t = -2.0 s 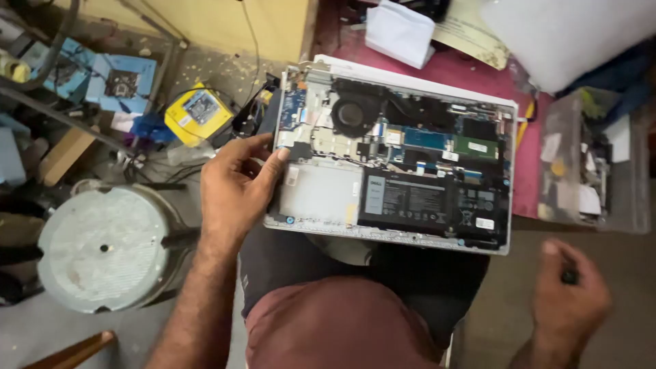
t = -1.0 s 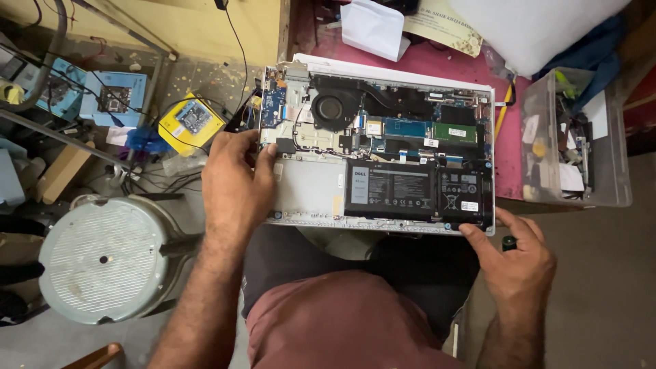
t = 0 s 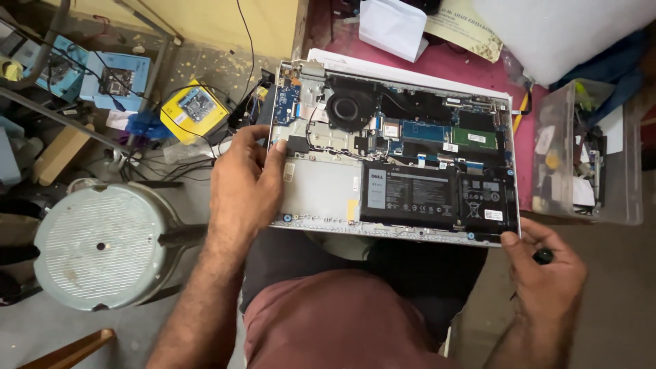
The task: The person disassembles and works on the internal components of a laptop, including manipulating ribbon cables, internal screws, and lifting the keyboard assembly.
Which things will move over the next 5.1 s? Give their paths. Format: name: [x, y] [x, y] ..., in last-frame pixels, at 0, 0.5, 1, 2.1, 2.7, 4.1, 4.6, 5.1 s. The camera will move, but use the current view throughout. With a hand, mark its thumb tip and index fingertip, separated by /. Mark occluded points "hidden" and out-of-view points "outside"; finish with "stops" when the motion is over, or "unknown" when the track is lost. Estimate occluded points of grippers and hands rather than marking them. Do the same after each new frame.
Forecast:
open silver Dell laptop: [393, 156] [394, 157] [392, 156] [373, 159] [372, 157] [374, 159] [368, 158] [364, 147]
black and green screwdriver: [542, 257] [542, 253] [540, 251] [514, 274] [643, 160] [540, 97] hidden hidden
left hand: [281, 145]/[266, 133] [283, 146]/[269, 138] [283, 150]/[268, 138] [279, 136]/[272, 121] [279, 167]/[264, 131] [270, 171]/[257, 138] [265, 166]/[250, 139] [258, 157]/[247, 136]
right hand: [507, 235]/[520, 221] [504, 232]/[519, 216] [503, 232]/[518, 215] [478, 255]/[495, 236] [611, 161]/outside [530, 78]/[550, 85] [511, 88]/[523, 70] [517, 81]/[519, 86]

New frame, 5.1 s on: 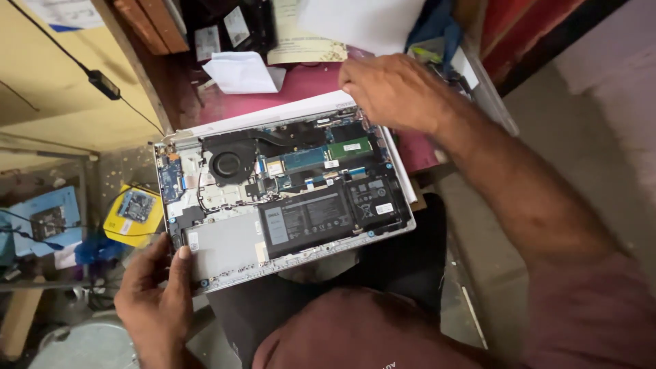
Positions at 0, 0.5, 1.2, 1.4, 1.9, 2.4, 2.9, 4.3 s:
open silver Dell laptop: [281, 191] [282, 191] [292, 181] [292, 181] [279, 186] [279, 189] [280, 189] [284, 186]
left hand: [182, 254]/[166, 241] [184, 250]/[168, 237] [232, 206]/[181, 173] [314, 158]/[302, 129] [347, 116]/[348, 113] [347, 121]/[351, 118] [348, 121]/[353, 119] [355, 120]/[351, 115]
right hand: [351, 85]/[357, 86] [352, 98]/[367, 98] [372, 106]/[346, 69] [369, 79]/[372, 67] [365, 99]/[349, 89] [353, 99]/[363, 74] [366, 96]/[356, 74] [357, 108]/[364, 74]

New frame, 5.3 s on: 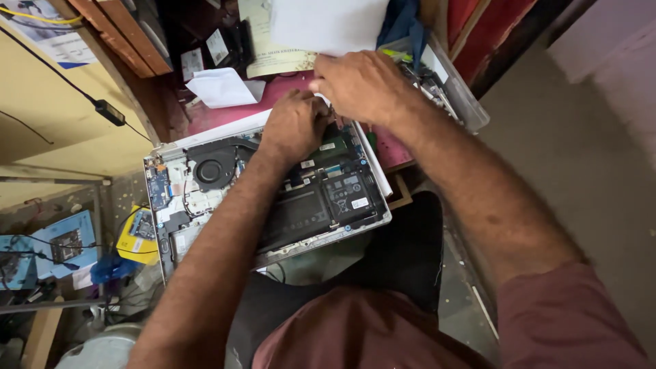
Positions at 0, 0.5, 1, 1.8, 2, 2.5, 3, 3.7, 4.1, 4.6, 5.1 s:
black and green screwdriver: hidden hidden hidden [499, 164] [503, 190] [404, 248] hidden hidden hidden [429, 85] [355, 91]
left hand: [325, 122]/[322, 114] [329, 123]/[324, 117] [328, 123]/[326, 119] [327, 117]/[318, 106] [326, 96]/[319, 88] [354, 241]/[341, 239] [348, 267]/[337, 264] [230, 303]/[214, 298] [225, 296]/[212, 289] [205, 277]/[188, 279] [232, 276]/[157, 253]
right hand: [325, 91]/[334, 81] [326, 108]/[326, 76] [348, 96]/[315, 82] [496, 165]/[501, 150] [498, 181]/[502, 173] [381, 247]/[381, 239] [351, 250]/[353, 245] [381, 135]/[381, 136] [385, 132]/[382, 131] [415, 103]/[424, 67] [343, 105]/[359, 73]

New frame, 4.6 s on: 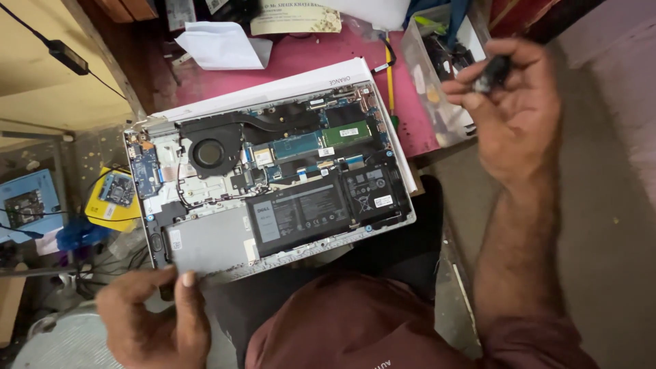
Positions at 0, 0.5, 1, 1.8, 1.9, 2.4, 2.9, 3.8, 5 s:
open silver Dell laptop: [268, 179] [268, 179] [263, 183] [262, 186] [261, 185] [260, 184] [260, 184] [256, 170] [260, 173]
black and green screwdriver: [490, 76] [395, 66] [385, 70] [383, 73] [382, 73] [377, 75] [374, 75] [369, 75] hidden
left hand: [191, 273]/[170, 276] [224, 272]/[131, 246] [229, 273]/[132, 245] [224, 272]/[123, 248] [224, 272]/[123, 247] [227, 256]/[114, 238] [302, 115]/[299, 96] [354, 100]/[347, 98] [347, 104]/[347, 94]
right hand: [466, 95]/[490, 51] [375, 81]/[405, 46] [361, 84]/[396, 48] [369, 80]/[384, 64] [354, 86]/[370, 73] [380, 82]/[366, 61] [357, 73]/[364, 56] [365, 82]/[363, 57] [361, 89]/[362, 56]

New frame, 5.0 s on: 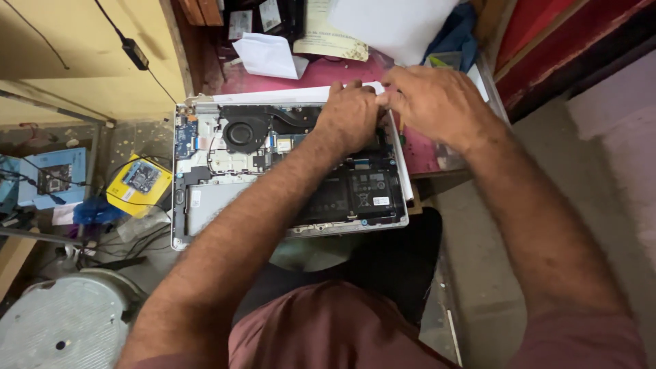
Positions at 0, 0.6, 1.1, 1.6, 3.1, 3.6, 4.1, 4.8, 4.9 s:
black and green screwdriver: hidden [516, 172] [520, 235] [434, 240] [424, 178] [419, 125] [391, 109] [392, 119] [392, 116]
left hand: [371, 121]/[372, 113] [378, 121]/[374, 106] [385, 110]/[380, 91] [364, 248]/[360, 242] [240, 288]/[227, 291] [229, 246]/[174, 225] [231, 246]/[173, 223] [229, 245]/[166, 221] [229, 245]/[167, 221]
right hand: [385, 104]/[389, 80] [513, 176]/[518, 167] [524, 236]/[527, 226] [433, 242]/[431, 236] [417, 162]/[425, 153] [396, 133]/[394, 103] [380, 131]/[372, 104] [389, 123]/[373, 112] [387, 119]/[371, 111]

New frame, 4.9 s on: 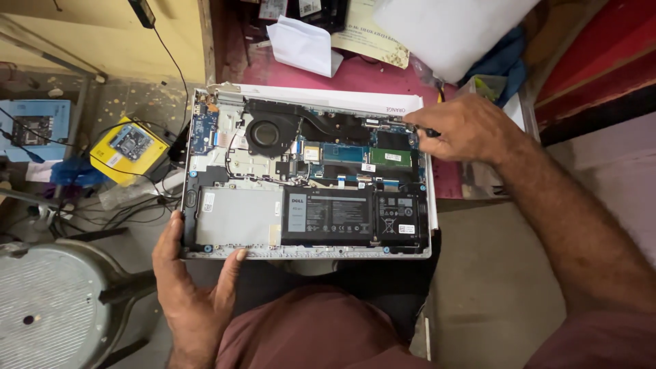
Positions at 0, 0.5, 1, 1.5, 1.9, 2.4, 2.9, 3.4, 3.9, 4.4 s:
black and green screwdriver: [430, 131] [439, 101] [440, 102] [419, 127] [408, 128] [537, 166] [522, 249] hidden hidden hidden
left hand: [239, 250]/[174, 219] [241, 252]/[176, 221] [240, 254]/[173, 221] [239, 254]/[173, 220] [240, 253]/[171, 221] [218, 260]/[150, 233] [154, 262]/[132, 242] [244, 255]/[212, 229] [236, 235]/[218, 217] [229, 235]/[217, 223]
right hand: [424, 134]/[408, 122] [425, 105]/[415, 103] [420, 104]/[415, 97] [404, 130]/[403, 122] [403, 130]/[404, 126] [508, 153]/[515, 144] [505, 239]/[505, 242] [420, 233]/[425, 229] [415, 227]/[421, 224] [418, 232]/[424, 231]

